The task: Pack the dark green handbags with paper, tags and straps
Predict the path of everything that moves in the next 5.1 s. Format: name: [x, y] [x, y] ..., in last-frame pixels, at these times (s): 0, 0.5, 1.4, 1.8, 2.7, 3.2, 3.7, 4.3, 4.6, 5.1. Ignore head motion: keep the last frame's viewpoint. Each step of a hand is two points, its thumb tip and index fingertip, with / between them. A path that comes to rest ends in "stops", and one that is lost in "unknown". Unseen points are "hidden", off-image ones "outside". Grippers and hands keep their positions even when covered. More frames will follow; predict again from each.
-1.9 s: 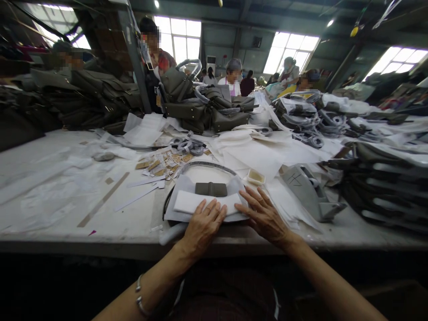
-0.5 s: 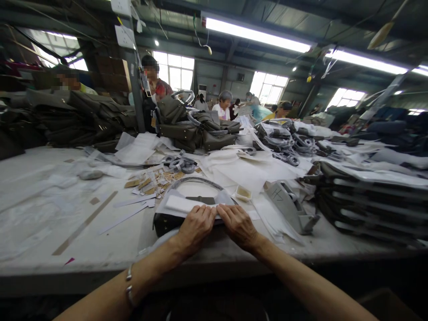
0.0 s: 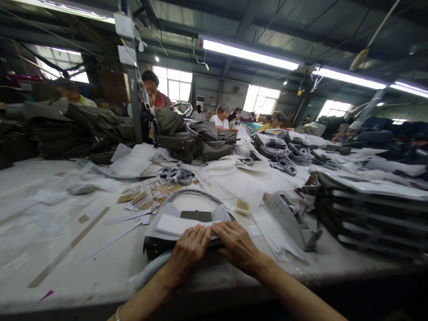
dark green handbag with white padding: [190, 226] [191, 225] [191, 227] [190, 228] [192, 229] [192, 228] [192, 228] [184, 222] [184, 225] [181, 216]
translucent white paper strip: hidden [279, 234] [269, 230] [274, 234] [262, 303] [222, 268] [222, 237] [215, 230] [207, 234] [210, 233]
left hand: [204, 240]/[210, 229] [200, 244]/[210, 233] [199, 244]/[211, 234] [198, 244]/[211, 234] [203, 247]/[213, 236] [205, 251]/[213, 239] [203, 250]/[217, 237] [187, 239]/[203, 229] [182, 237]/[195, 226] [170, 234]/[187, 219]
right hand: [217, 243]/[212, 230] [240, 212]/[240, 210] [277, 238]/[275, 237] [290, 243]/[288, 247] outside [224, 215]/[223, 216] [214, 202]/[214, 201] [232, 191]/[233, 196] [218, 204]/[217, 211] unknown

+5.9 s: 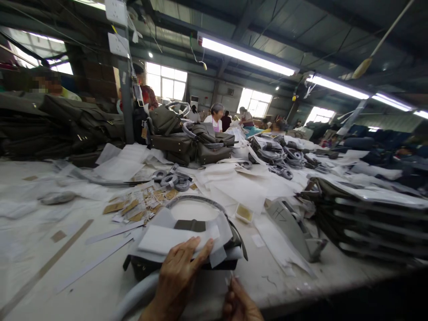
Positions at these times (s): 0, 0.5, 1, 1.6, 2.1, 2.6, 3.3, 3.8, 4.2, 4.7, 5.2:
dark green handbag with white padding: [184, 242] [191, 246] [190, 247] [192, 246] [190, 248] [191, 245] [190, 245] [191, 244] [191, 246] [192, 245] [194, 246]
translucent white paper strip: [216, 245] [222, 254] [229, 284] [228, 273] [227, 275] [226, 278] [222, 259] [226, 264] [227, 270] [229, 289] [229, 293]
left hand: [193, 258]/[211, 242] [207, 273]/[221, 256] [210, 280]/[222, 263] [210, 279]/[222, 263] [206, 278]/[224, 264] [218, 271]/[224, 267] [217, 270]/[222, 265] [218, 272]/[228, 262] [218, 278]/[230, 268] [218, 283]/[231, 274] [222, 288]/[235, 274]
right hand: [230, 278]/[233, 281] [236, 308]/[236, 315] [229, 260]/[225, 260] [214, 233]/[215, 227] [218, 251]/[212, 241] [219, 249]/[213, 242] [216, 227]/[213, 228] [217, 238]/[218, 244] [230, 271]/[224, 266] [247, 320]/[238, 317] [242, 310]/[230, 312]

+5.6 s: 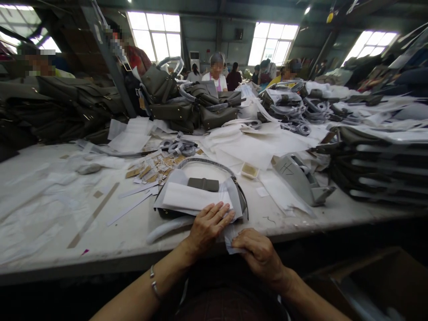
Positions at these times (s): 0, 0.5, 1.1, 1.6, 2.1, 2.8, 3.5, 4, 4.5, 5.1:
translucent white paper strip: [231, 234] [226, 211] [226, 198] stops
left hand: [224, 223]/[234, 214] [224, 223]/[229, 217] [225, 212]/[228, 211] [223, 208]/[225, 214] [225, 214]/[226, 213] [229, 219]/[231, 209] [226, 216]/[231, 208] [226, 216]/[231, 209] stops
right hand: [239, 246]/[233, 249] [231, 212]/[231, 218] [226, 185]/[224, 189] [229, 205]/[223, 200] [225, 200]/[224, 202] [244, 186]/[245, 186] [317, 179]/[316, 187] [311, 179]/[310, 184] [320, 203]/[322, 212] [229, 204]/[230, 205]

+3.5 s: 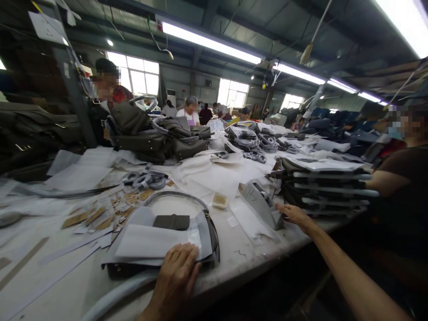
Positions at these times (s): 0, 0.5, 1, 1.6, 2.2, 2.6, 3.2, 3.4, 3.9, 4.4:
dark green handbag with white padding: [163, 240] [161, 239] [161, 241] [164, 239] [163, 240] [163, 240] [163, 239] [162, 240] [176, 239] [178, 240]
translucent white paper strip: [195, 237] [195, 238] [194, 239] [192, 240] [190, 239] [192, 238] [190, 233] [187, 232] [200, 229] [204, 229]
left hand: [195, 261]/[200, 249] [195, 261]/[200, 250] [197, 261]/[201, 250] [198, 262]/[201, 253] [198, 260]/[200, 251] [198, 260]/[200, 250] [197, 263]/[198, 253] [161, 264]/[166, 246] [154, 276]/[160, 255] [152, 280]/[158, 258]
right hand: [275, 204]/[276, 211] [270, 205]/[271, 209] [280, 228]/[283, 237] [198, 244]/[199, 246] [196, 245]/[195, 237] [194, 208]/[194, 204] [179, 234]/[175, 234] [171, 260]/[170, 243] [174, 273]/[162, 246] [169, 268]/[158, 253]

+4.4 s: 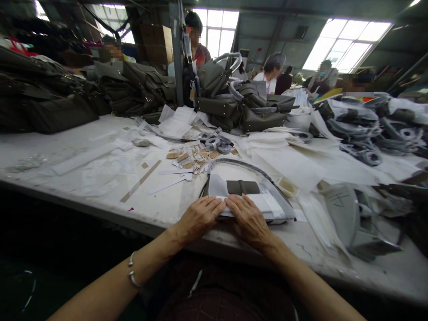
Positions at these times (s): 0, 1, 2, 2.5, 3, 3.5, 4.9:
dark green handbag with white padding: [243, 201] [244, 200] [240, 204] [236, 200] [237, 200] [236, 202] [228, 202]
translucent white paper strip: hidden hidden hidden [316, 221] [316, 222] [323, 221] [221, 202]
left hand: [220, 217]/[227, 205] [211, 209]/[223, 203] [207, 217]/[218, 212] [208, 216]/[220, 208] [210, 217]/[219, 209] [210, 217]/[220, 210] [207, 219]/[213, 206]
right hand: [231, 216]/[224, 201] [229, 206]/[223, 196] [239, 202]/[238, 194] [291, 193]/[290, 190] [330, 230]/[330, 229] [342, 228]/[344, 234] [219, 168]/[217, 169]

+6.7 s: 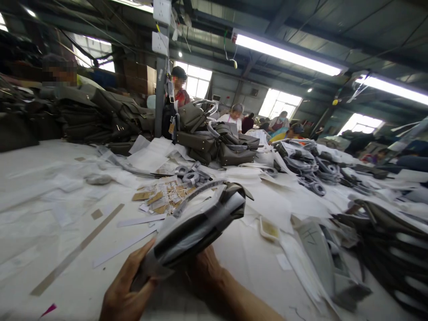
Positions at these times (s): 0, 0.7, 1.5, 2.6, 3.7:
dark green handbag with white padding: [193, 232] [220, 246] [226, 257] [225, 263] [221, 260]
translucent white paper strip: [226, 205] [259, 242] [260, 261] [257, 266] [262, 275]
translucent white paper strip: [152, 264] [203, 288] outside [188, 312] [202, 265]
left hand: [152, 268]/[151, 243] [188, 271]/[202, 249] [187, 282]/[204, 264] [192, 298]/[203, 285] [189, 298]/[202, 282]

